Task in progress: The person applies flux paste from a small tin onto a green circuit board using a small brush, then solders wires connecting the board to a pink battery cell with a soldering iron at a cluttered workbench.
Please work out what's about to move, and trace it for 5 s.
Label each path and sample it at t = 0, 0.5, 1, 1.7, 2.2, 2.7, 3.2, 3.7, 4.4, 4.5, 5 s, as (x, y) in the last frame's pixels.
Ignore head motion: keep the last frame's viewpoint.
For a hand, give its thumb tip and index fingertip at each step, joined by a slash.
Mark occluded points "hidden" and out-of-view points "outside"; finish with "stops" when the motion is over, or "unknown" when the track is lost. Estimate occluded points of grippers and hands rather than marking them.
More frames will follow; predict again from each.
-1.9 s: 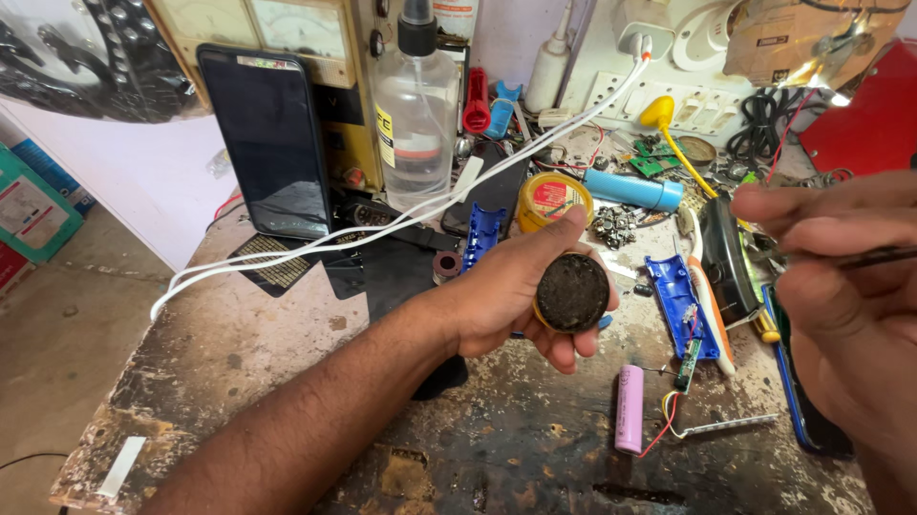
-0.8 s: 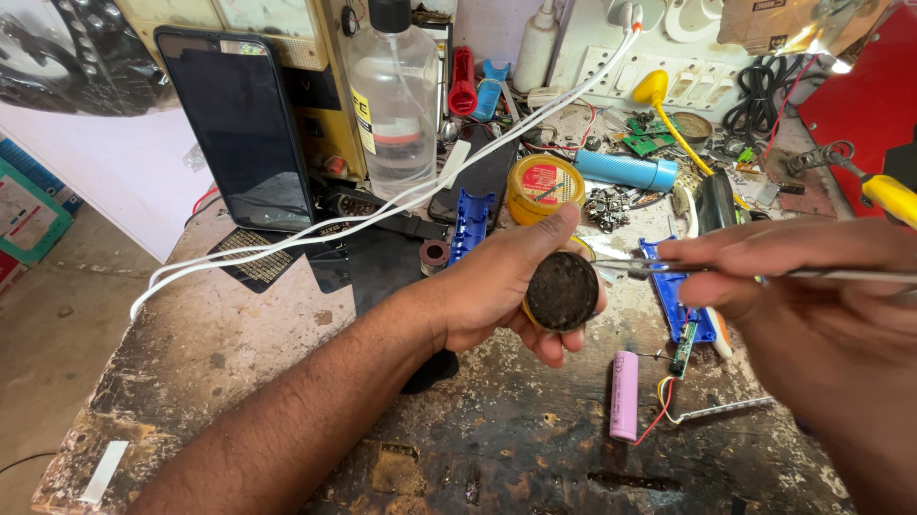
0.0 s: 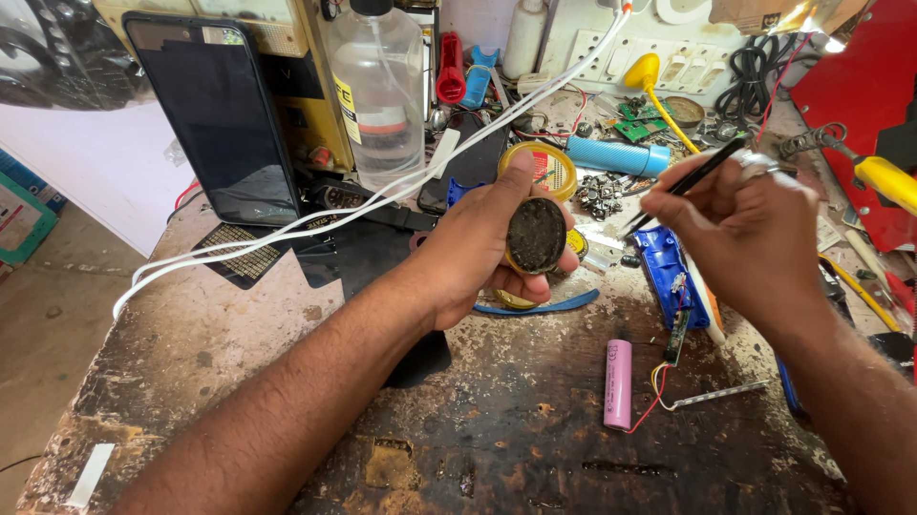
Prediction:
small round tin of dark flux paste: (534, 236) (542, 251) (553, 228) (560, 240) (554, 257) (541, 247) (540, 261) (538, 278) (538, 286) (535, 291) (528, 274)
black metal tweezers: (683, 186) (661, 227) (624, 252) (603, 253) (565, 265) (572, 247) (574, 249) (557, 258) (564, 261) (550, 270) (542, 297)
left hand: (520, 151)/(564, 225) (540, 170)/(590, 249) (532, 170)/(579, 213) (537, 188)/(592, 215) (543, 199)/(589, 247) (520, 181)/(574, 233) (529, 181)/(579, 242) (548, 202)/(575, 266) (553, 222)/(567, 289) (559, 228)/(571, 289) (548, 220)/(565, 277)
right hand: (655, 198)/(668, 187) (658, 250)/(647, 186) (645, 273)/(638, 256) (611, 271)/(617, 284) (618, 301)/(581, 250) (638, 273)/(583, 229) (633, 286)/(580, 232) (611, 304)/(569, 252) (626, 304)/(578, 252) (612, 311)/(559, 262) (587, 317)/(548, 288)

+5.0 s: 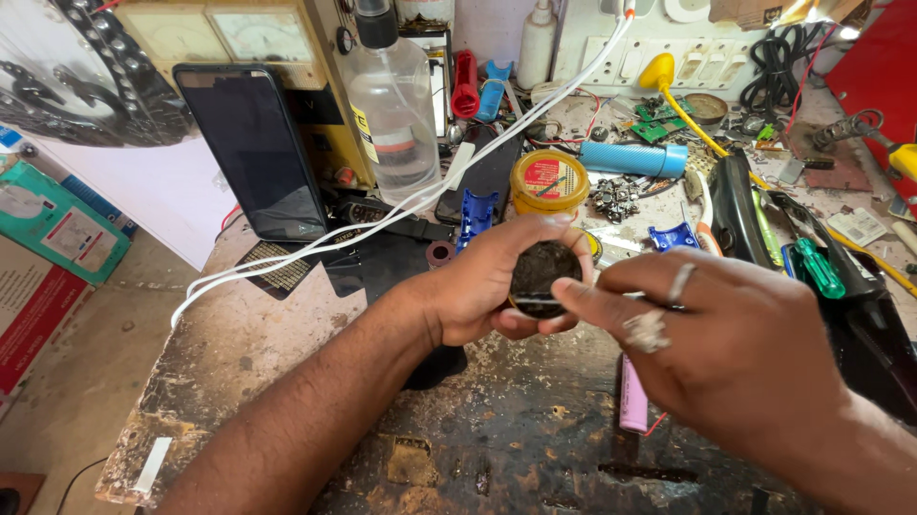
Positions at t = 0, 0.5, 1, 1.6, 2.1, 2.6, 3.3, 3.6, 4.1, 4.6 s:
small round tin of dark flux paste: (545, 279) (548, 289) (554, 283) (545, 268) (536, 232) (521, 221) (526, 209) (525, 215) (512, 202) (555, 253)
black metal tweezers: (556, 300) (556, 290) (578, 253) (576, 263) (581, 252) (563, 254) (601, 261) (590, 267) (612, 266) (613, 233)
left hand: (563, 224)/(582, 280) (557, 226)/(589, 276) (555, 231)/(576, 288) (537, 206)/(562, 244) (513, 182)/(558, 216) (492, 179)/(536, 200) (491, 161)/(543, 188) (488, 170)/(539, 193) (479, 154)/(527, 181) (543, 207)/(571, 226)
right hand: (602, 319)/(559, 292) (621, 336)/(566, 286) (643, 290)/(593, 234) (627, 295)/(594, 244) (635, 285)/(591, 243) (636, 315)/(579, 252) (613, 269)/(596, 251) (613, 285)/(598, 274) (641, 281)/(624, 268) (666, 267)/(600, 232)

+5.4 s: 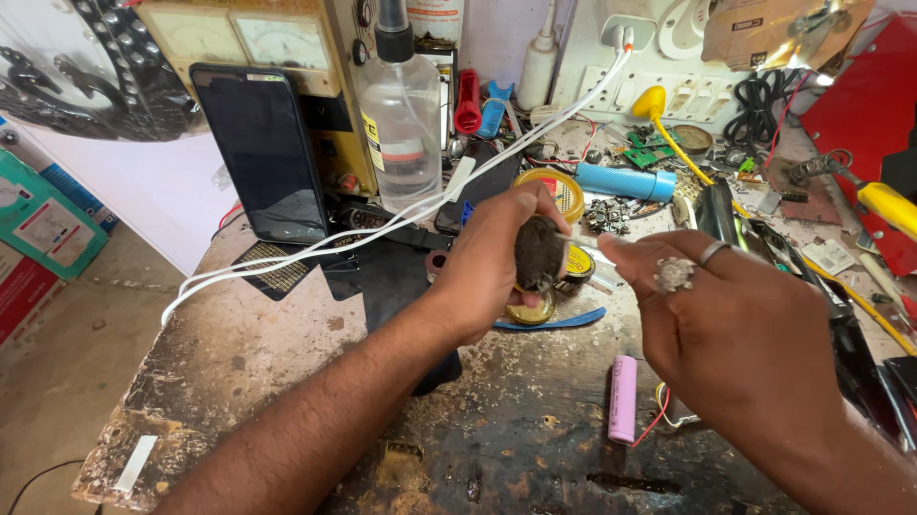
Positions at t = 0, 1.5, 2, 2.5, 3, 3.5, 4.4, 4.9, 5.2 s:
small round tin of dark flux paste: (539, 253) (532, 254) (530, 251) (536, 271) (533, 277) (537, 282) (525, 260) (512, 235) (513, 231)
black metal tweezers: (595, 245) (546, 277) (557, 255) (554, 274) (544, 282) (565, 262) (555, 280) (548, 269) (557, 263)
left hand: (522, 201)/(553, 232) (521, 192)/(558, 232) (512, 186)/(557, 225) (525, 199)/(571, 259) (537, 200)/(567, 266) (535, 201)/(576, 284) (526, 192)/(554, 252) (491, 187)/(530, 212) (484, 188)/(523, 209)
right hand: (637, 267)/(612, 259) (573, 304)/(555, 277) (595, 284)/(580, 259) (590, 295)/(563, 269) (586, 300)/(553, 276) (601, 283)/(576, 256) (586, 303)/(563, 274) (589, 306)/(558, 277) (623, 307)/(568, 271)

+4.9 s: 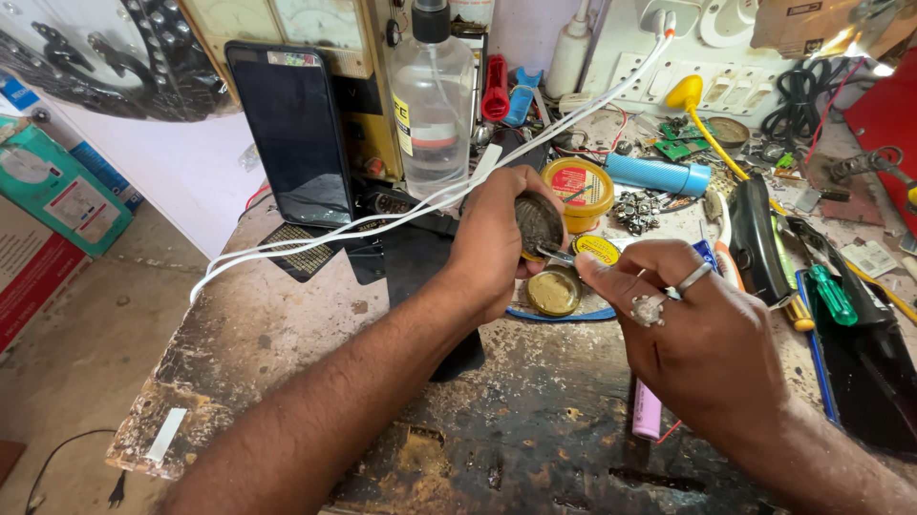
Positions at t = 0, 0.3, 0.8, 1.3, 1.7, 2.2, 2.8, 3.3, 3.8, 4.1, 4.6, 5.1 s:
small round tin of dark flux paste: (536, 226) (536, 221) (547, 223) (539, 217) (549, 231) (550, 228) (541, 215) (523, 212) (536, 211) (512, 189) (560, 252) (579, 267)
black metal tweezers: (573, 262) (583, 256) (602, 273) (621, 282) (606, 287) (605, 284) (627, 250) (577, 256) (598, 280) (627, 253) (645, 231) (600, 256)
left hand: (517, 176)/(555, 203) (509, 177)/(548, 200) (519, 176)/(560, 199) (508, 170)/(549, 193) (523, 186)/(554, 209) (520, 182)/(555, 202) (503, 173)/(546, 188) (481, 172)/(527, 185) (497, 165)/(551, 187) (477, 134)/(528, 158) (548, 184)/(598, 229) (576, 198)/(611, 248)
right hand: (613, 300)/(583, 270) (648, 303)/(594, 264) (613, 289)/(596, 267) (645, 293)/(625, 284) (626, 300)/(608, 287) (626, 292)/(603, 285) (631, 273)/(620, 237) (588, 289)/(590, 271) (616, 289)/(590, 267) (641, 271)/(623, 246) (683, 258)/(671, 236) (637, 290)/(620, 262)

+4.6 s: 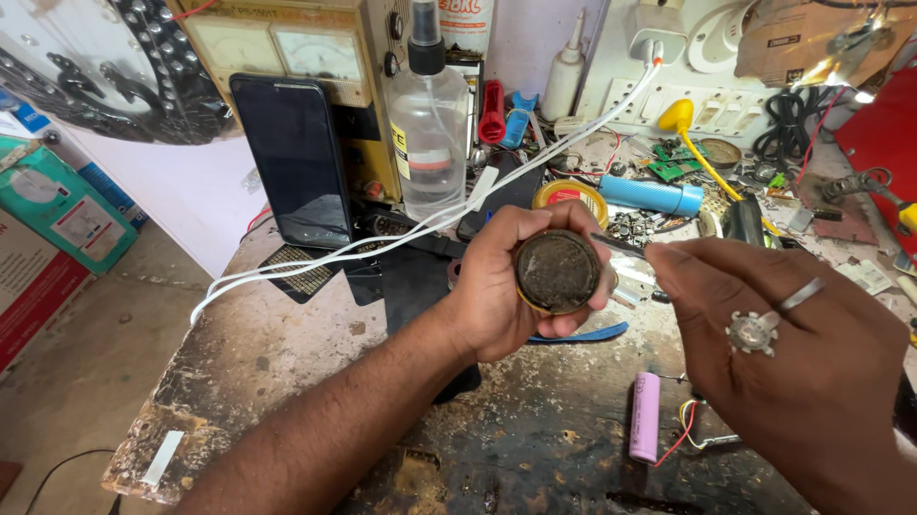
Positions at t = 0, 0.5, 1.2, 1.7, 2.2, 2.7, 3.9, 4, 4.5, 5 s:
small round tin of dark flux paste: (556, 272) (575, 286) (567, 268) (559, 269) (561, 268) (568, 280) (562, 289) stops
black metal tweezers: (638, 252) (594, 277) (590, 274) (621, 268) (599, 263) (578, 294) (578, 300) (591, 284) (576, 294) (607, 269)
left hand: (543, 206)/(592, 249) (570, 219)/(606, 268) (546, 232)/(560, 256) (537, 219)/(575, 250) (545, 207)/(591, 242) (562, 208)/(606, 264) (565, 220)/(603, 279) (567, 219)/(599, 273) (563, 214)/(601, 272) (561, 222)/(596, 275)
right hand: (676, 279)/(663, 257) (631, 311)/(613, 283) (625, 321)/(611, 277) (650, 279)/(639, 272) (640, 290)/(620, 264) (614, 327)/(594, 294) (618, 323)/(589, 297) (630, 308)/(604, 279) (608, 322)/(591, 295) (647, 299)/(632, 282)

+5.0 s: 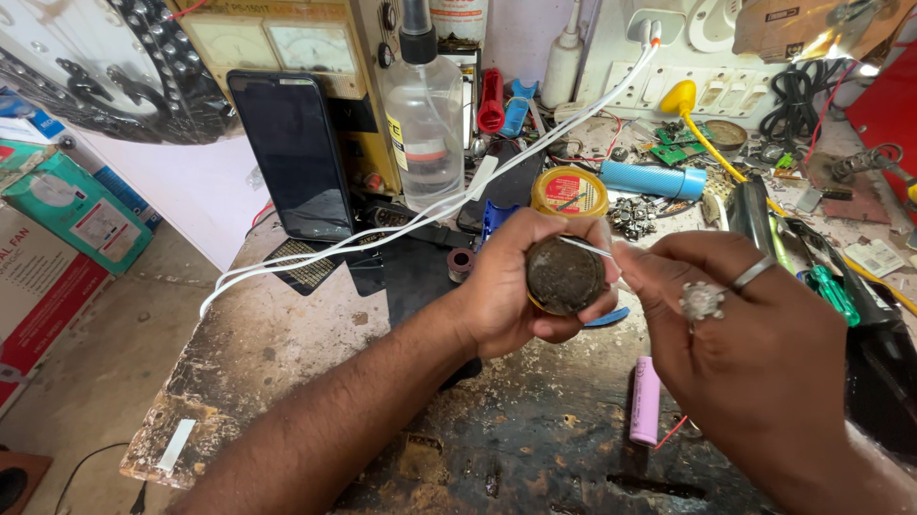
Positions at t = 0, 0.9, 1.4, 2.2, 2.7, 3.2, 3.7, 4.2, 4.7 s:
small round tin of dark flux paste: (565, 275) (565, 347) (559, 248) (532, 226) (515, 210) (528, 221) (536, 226) (548, 231) (511, 203)
black metal tweezers: (608, 255) (571, 325) (630, 267) (574, 270) (597, 252) (576, 262) (600, 280) (615, 254) (611, 239)
left hand: (561, 209)/(598, 261) (600, 296)/(595, 364) (545, 188)/(589, 238) (499, 184)/(542, 202) (478, 170)/(526, 187) (488, 180)/(534, 197) (495, 178)/(544, 202) (509, 178)/(561, 205) (479, 149)/(526, 176)
right hand: (648, 284)/(632, 267) (645, 341)/(589, 320) (644, 285)/(634, 262) (611, 310)/(579, 275) (638, 288)/(607, 254) (609, 303)/(587, 273) (615, 300)/(599, 284) (630, 278)/(630, 250) (636, 262)/(622, 241)

